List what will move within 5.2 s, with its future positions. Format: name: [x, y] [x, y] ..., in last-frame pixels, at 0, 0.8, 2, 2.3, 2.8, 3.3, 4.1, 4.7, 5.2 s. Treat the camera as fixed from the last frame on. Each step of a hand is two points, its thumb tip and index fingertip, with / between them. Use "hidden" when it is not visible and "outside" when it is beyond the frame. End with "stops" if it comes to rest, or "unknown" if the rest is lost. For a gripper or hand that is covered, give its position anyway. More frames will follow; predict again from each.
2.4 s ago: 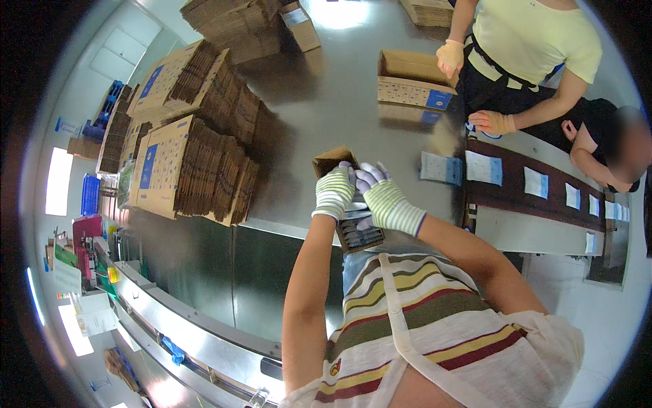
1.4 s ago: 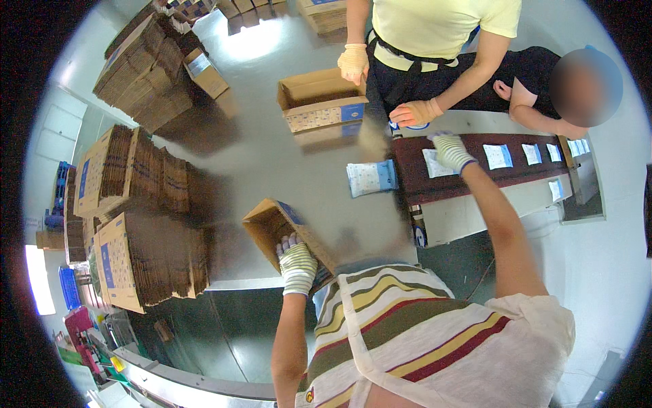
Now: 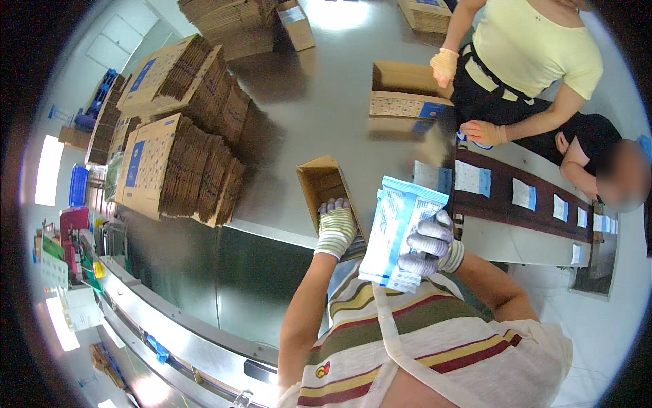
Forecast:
brown cardboard box with blue label: [330, 204] [341, 203] outside stops
brown cardboard box with blue label: [148, 166] [148, 166] [148, 166] [138, 177] [149, 192] [332, 215] [339, 213] [336, 214] [322, 206]
bunch of blue and white packets: [401, 234] [326, 185] outside stops
left hand: [349, 219]/[344, 200] [359, 212]/[351, 191] [249, 204]/[245, 184] [189, 138]/[175, 116] [202, 221]/[183, 201] [255, 225]/[244, 221] [302, 217]/[282, 207] [349, 208]/[336, 200] [347, 221]/[327, 206]
right hand: [404, 259]/[394, 263] [326, 196]/[319, 174] [299, 115]/[300, 90] [343, 230]/[338, 209] [361, 187]/[360, 177] [402, 162]/[379, 172] [352, 224]/[377, 219] [351, 205]/[355, 198] [398, 185]/[403, 170]

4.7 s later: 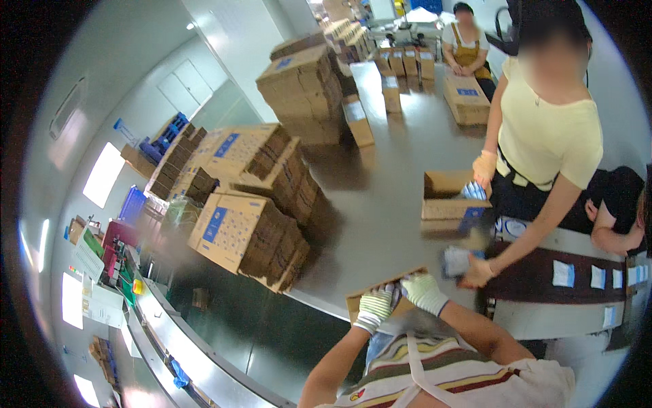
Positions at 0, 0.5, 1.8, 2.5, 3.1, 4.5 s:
brown cardboard box with blue label: [387, 296] [376, 288] [390, 273] [390, 270] [390, 270] [382, 272]
left hand: [398, 291]/[389, 284] [396, 302]/[381, 288] [398, 315]/[388, 305] [382, 303]/[391, 286] [385, 312]/[384, 311] [393, 320]/[384, 315]
right hand: [401, 289]/[405, 284] [440, 274]/[445, 262] [382, 295]/[387, 288] [382, 294]/[389, 287] [381, 292]/[390, 288] [378, 294]/[385, 290]

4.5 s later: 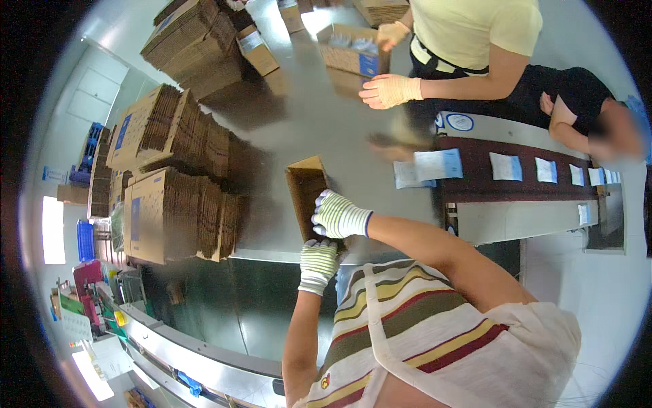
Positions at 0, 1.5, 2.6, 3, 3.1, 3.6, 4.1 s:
brown cardboard box with blue label: [314, 202] [315, 207] [309, 193] [309, 206] [312, 206] [317, 216] [307, 215]
bunch of blue and white packets: [413, 174] [413, 174] [318, 216] [328, 223] [324, 226] [340, 240] hidden
left hand: [345, 252]/[333, 249] [344, 253]/[332, 251] [350, 247]/[344, 238] [349, 254]/[343, 243] [351, 258]/[348, 250] [331, 222]/[329, 220] [343, 241]/[336, 238]
right hand: [317, 229]/[324, 221] [458, 168]/[452, 158] [328, 228]/[317, 216] [335, 239]/[330, 206] [341, 236]/[335, 206] [358, 252]/[337, 218] [340, 261]/[331, 215]

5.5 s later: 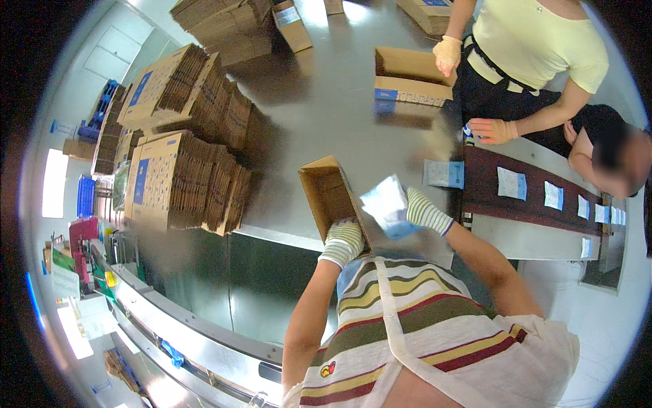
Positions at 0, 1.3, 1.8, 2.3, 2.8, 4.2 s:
brown cardboard box with blue label: [333, 204] [333, 218] [335, 219] [334, 218] [334, 221] [348, 216]
bunch of blue and white packets: [388, 206] [346, 235] hidden hidden hidden hidden
bunch of blue and white packets: [443, 173] [443, 173] [443, 173] [443, 173] [416, 191] [341, 200]
left hand: [359, 236]/[355, 225] [344, 201]/[342, 199] [349, 227]/[346, 210] [349, 233]/[346, 211] [351, 231]/[347, 212] [362, 234]/[359, 216]
right hand: [391, 218]/[392, 195] [361, 244]/[365, 208] [393, 207]/[399, 188] [475, 176]/[474, 162] [418, 201]/[422, 184] [366, 221]/[366, 192]

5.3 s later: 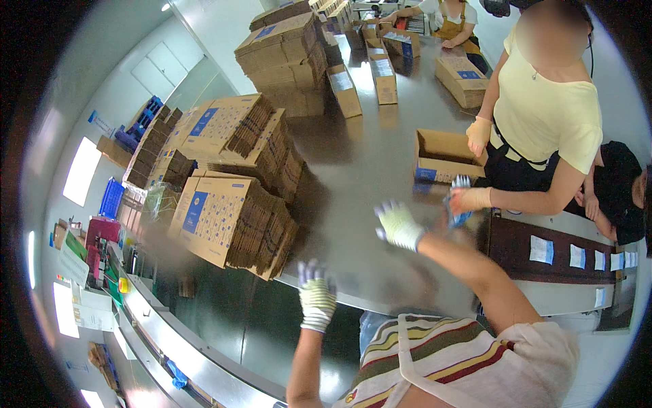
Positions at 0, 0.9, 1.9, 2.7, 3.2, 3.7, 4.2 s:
brown cardboard box with blue label: [209, 216] [206, 234] [387, 280] [381, 284] [385, 273] [380, 273] [390, 249]
left hand: [325, 279]/[320, 264] [248, 235]/[243, 216] [349, 293]/[333, 281] [349, 293]/[336, 287] [381, 273]/[368, 285] [392, 285]/[391, 271] [394, 275]/[383, 259]
right hand: [381, 231]/[380, 210] [413, 290]/[414, 274] [419, 244]/[418, 230] [406, 268]/[414, 263] [410, 249]/[411, 244] [403, 261]/[412, 239] [420, 259]/[431, 238]

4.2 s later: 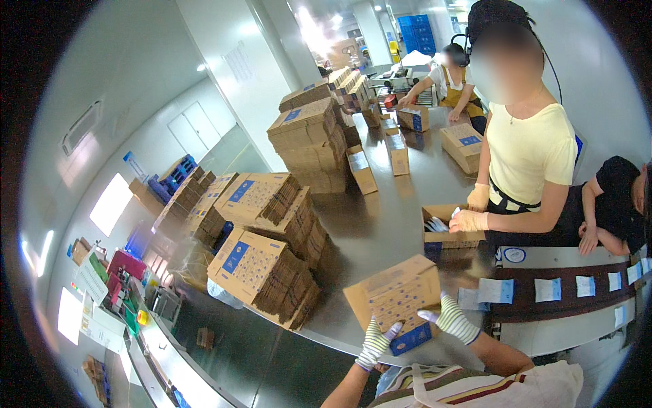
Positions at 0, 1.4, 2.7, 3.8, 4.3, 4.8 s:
brown cardboard box with blue label: [397, 302] [399, 313] [386, 311] stops
left hand: [400, 324]/[392, 311] [394, 360]/[394, 349] [400, 359]/[394, 353] stops
right hand: [424, 310]/[435, 292] [389, 340]/[393, 338] [381, 343]/[392, 337] [444, 340]/[452, 336] [512, 286]/[518, 285] [496, 285]/[493, 278]

